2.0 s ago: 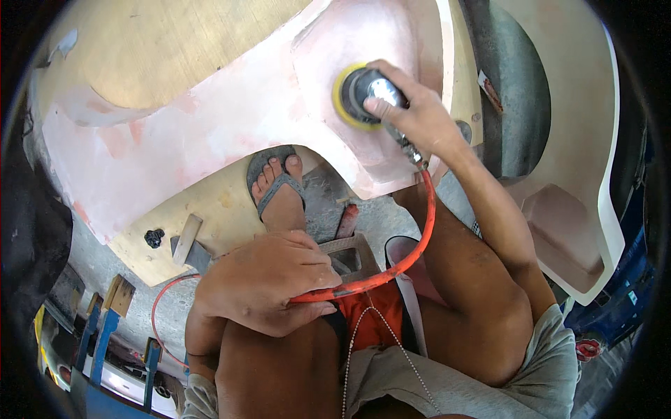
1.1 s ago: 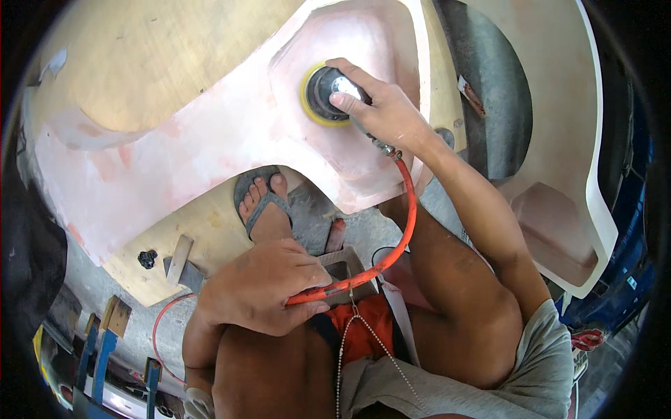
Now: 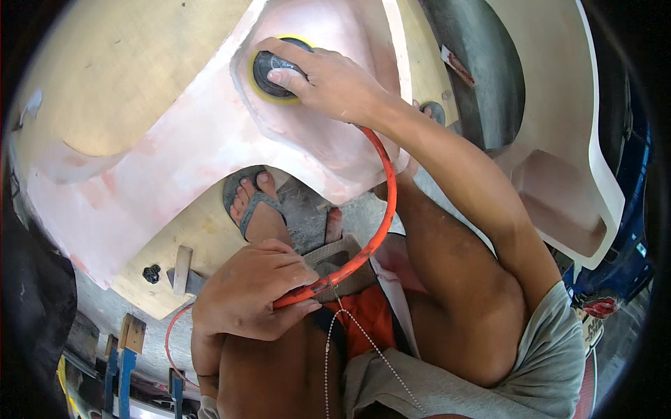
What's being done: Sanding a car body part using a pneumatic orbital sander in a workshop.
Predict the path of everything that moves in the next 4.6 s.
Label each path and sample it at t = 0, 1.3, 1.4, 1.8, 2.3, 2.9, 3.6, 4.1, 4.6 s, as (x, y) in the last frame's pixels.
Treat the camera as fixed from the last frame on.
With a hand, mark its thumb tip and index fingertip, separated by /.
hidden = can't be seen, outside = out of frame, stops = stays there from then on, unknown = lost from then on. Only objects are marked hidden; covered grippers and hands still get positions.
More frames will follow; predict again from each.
pneumatic orbital sander with yellow pad: (283, 70) (289, 60) (285, 73) (309, 42) (324, 31) (318, 36) (310, 51) (318, 52) (311, 95)
red air hose: (371, 248) (371, 242) (375, 244) (367, 235) (365, 226) (316, 237) (232, 241) (204, 242) (160, 248)
left hand: (313, 308)/(317, 284) (311, 307)/(313, 284) (312, 308)/(315, 285) (308, 306)/(308, 284) (303, 314)/(306, 284) (259, 328)/(264, 302) (175, 341)/(168, 321) (160, 371)/(149, 344) (97, 376)/(85, 354)
right hand: (278, 77)/(269, 52) (288, 59)/(282, 33) (284, 75)/(273, 49) (312, 36)/(312, 12) (329, 21)/(339, 0) (307, 33)/(317, 8) (309, 48)/(322, 44) (333, 45)/(344, 27) (325, 105)/(293, 75)

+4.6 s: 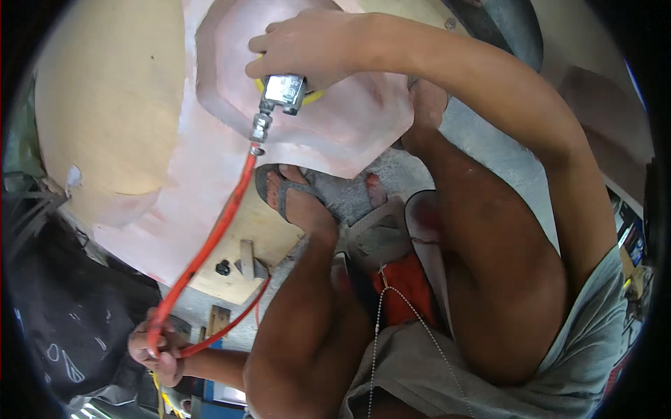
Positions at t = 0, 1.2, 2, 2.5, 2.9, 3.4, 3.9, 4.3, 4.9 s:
pneumatic orbital sander with yellow pad: (285, 86) (297, 58) (287, 52) (274, 48) (276, 32) (287, 44) (280, 44) (266, 28) (298, 70)
red air hose: (202, 255) (138, 135) (112, 168) (115, 168) (134, 175) (154, 187) (148, 186) (148, 184) (156, 191)
left hand: (161, 357)/(154, 343) (146, 186)/(142, 186) (126, 249)/(122, 235) (127, 260)/(123, 250) (138, 270)/(139, 261) (140, 281)/(143, 271) (138, 281)/(141, 272) (140, 278)/(141, 269) (147, 279)/(146, 270)
right hand: (302, 89)/(260, 76) (300, 70)/(304, 33) (292, 66)/(278, 26) (289, 54)/(275, 32) (297, 29)/(255, 17) (363, 79)/(323, 55) (314, 40)/(282, 21) (272, 27)/(244, 11) (325, 82)/(299, 55)

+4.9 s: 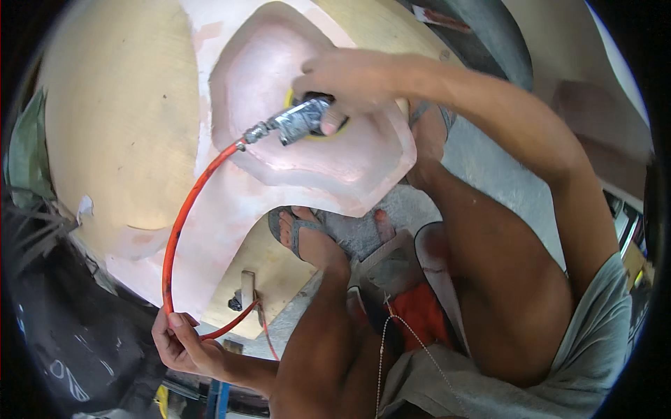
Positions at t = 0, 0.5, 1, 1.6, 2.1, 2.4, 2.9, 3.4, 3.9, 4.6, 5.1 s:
pneumatic orbital sander with yellow pad: (307, 115) (294, 88) (302, 107) (322, 133) (337, 139) stops
red air hose: (175, 230) (180, 232) (172, 230) (166, 243) (161, 261) (162, 260) (164, 260) (162, 265) (165, 260) stops
left hand: (168, 314)/(166, 305) (172, 317)/(167, 307) (166, 316)/(163, 304) (167, 311)/(159, 300) (170, 303)/(156, 289) (167, 297)/(155, 283) (176, 298)/(157, 286) (176, 296)/(157, 284) (176, 297)/(159, 286) (182, 292)/(165, 281) (180, 290)/(164, 279)
right hand: (333, 126)/(307, 101) (309, 92)/(278, 75) (322, 114)/(294, 90) (342, 142)/(328, 103) (355, 158)/(358, 115) (352, 160)/(352, 115) stops

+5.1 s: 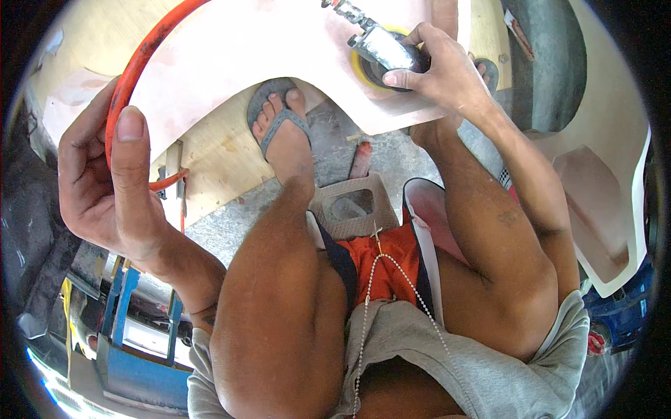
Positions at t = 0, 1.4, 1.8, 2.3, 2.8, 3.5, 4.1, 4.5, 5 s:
pneumatic orbital sander with yellow pad: (385, 54) (368, 37) (375, 32) (378, 34) (391, 52) (373, 1) outside outside (380, 23)
red air hose: (136, 63) (117, 66) (116, 72) (119, 69) (137, 60) (153, 40) (149, 28) (156, 23) (160, 38)
left hand: (127, 111)/(112, 91) (118, 111)/(101, 94) (120, 111)/(102, 92) (121, 110)/(102, 93) (127, 107)/(111, 88) (103, 177)/(87, 156) (110, 167)/(89, 147) (112, 158)/(90, 142) (118, 156)/(98, 143)
right hand: (388, 77)/(410, 41) (376, 60)/(401, 31) (381, 53)/(407, 24) (389, 53)/(411, 24) (395, 74)/(415, 39) (384, 22)/outside (385, 13)/outside (386, 17)/outside (386, 48)/(393, 12)

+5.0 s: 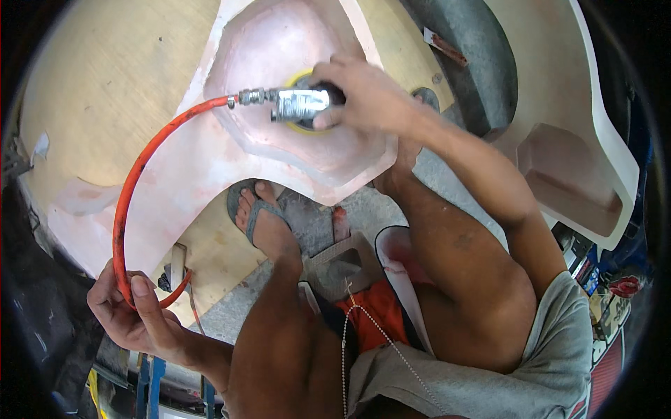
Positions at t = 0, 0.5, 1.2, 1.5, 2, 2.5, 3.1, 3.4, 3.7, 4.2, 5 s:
pneumatic orbital sander with yellow pad: (308, 103) (301, 70) (298, 56) (291, 43) (305, 89) (319, 117) (293, 65) (274, 54) (260, 68) (293, 106) (546, 57)
red air hose: (134, 176) (131, 171) (135, 178) (134, 176) (134, 172) (150, 179) (153, 196) (183, 226) (277, 290) (432, 320) (412, 233)
left hand: (131, 276)/(111, 265) (129, 276)/(109, 263) (133, 281)/(112, 264) (130, 280)/(107, 264) (132, 278)/(109, 261) (143, 270)/(119, 256) (174, 301)/(132, 278) (214, 360)/(159, 329) (233, 394)/(202, 395) outside (337, 114)/(297, 76)
right hand: (320, 125)/(316, 87) (321, 79)/(308, 50) (315, 62)/(296, 36) (310, 41)/(280, 20) (320, 104)/(309, 69) (335, 144)/(333, 104) (311, 71)/(285, 44) (302, 53)/(269, 34) (304, 61)/(257, 36) (329, 91)/(311, 99) (474, 70)/(442, 56)

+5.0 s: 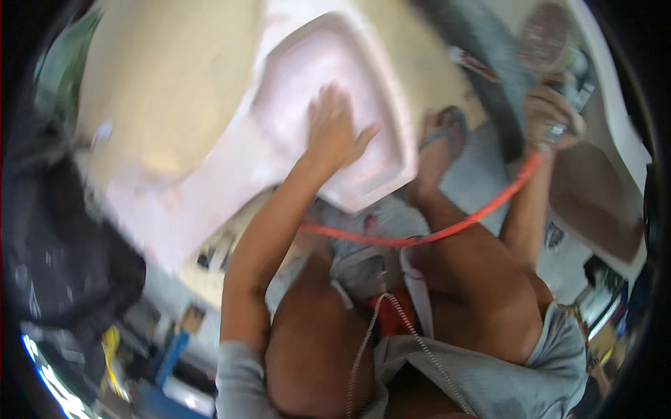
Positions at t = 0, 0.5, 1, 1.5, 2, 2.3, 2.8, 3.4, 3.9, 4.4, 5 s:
pneumatic orbital sander with yellow pad: (551, 63) (504, 71) (329, 105) (325, 119) (331, 126) (338, 110) (313, 111) (324, 123) (333, 73) (351, 73) (350, 130)
red air hose: (419, 240) (478, 243) (342, 258) (330, 259) (344, 263) (345, 262) (340, 258) (342, 254) (384, 235) (379, 224) (375, 268)
left hand: (370, 129)/(336, 95) (340, 124)/(321, 92) (217, 135)/(205, 129) (220, 125)/(221, 134) (237, 145)/(227, 133) (221, 124)/(213, 129) (223, 125)/(220, 132) (222, 126)/(220, 132) (348, 245)/(340, 224) (368, 258)/(356, 242) (309, 292)/(312, 271)
right hand: (481, 85)/(451, 74) (546, 96)/(503, 71) (358, 84)/(338, 76) (319, 122)/(327, 103) (324, 124)/(332, 108) (332, 109)/(338, 96) (303, 107)/(313, 93) (310, 125)/(319, 108) (329, 77)/(337, 64) (344, 66)/(343, 51) (345, 148)/(344, 118)

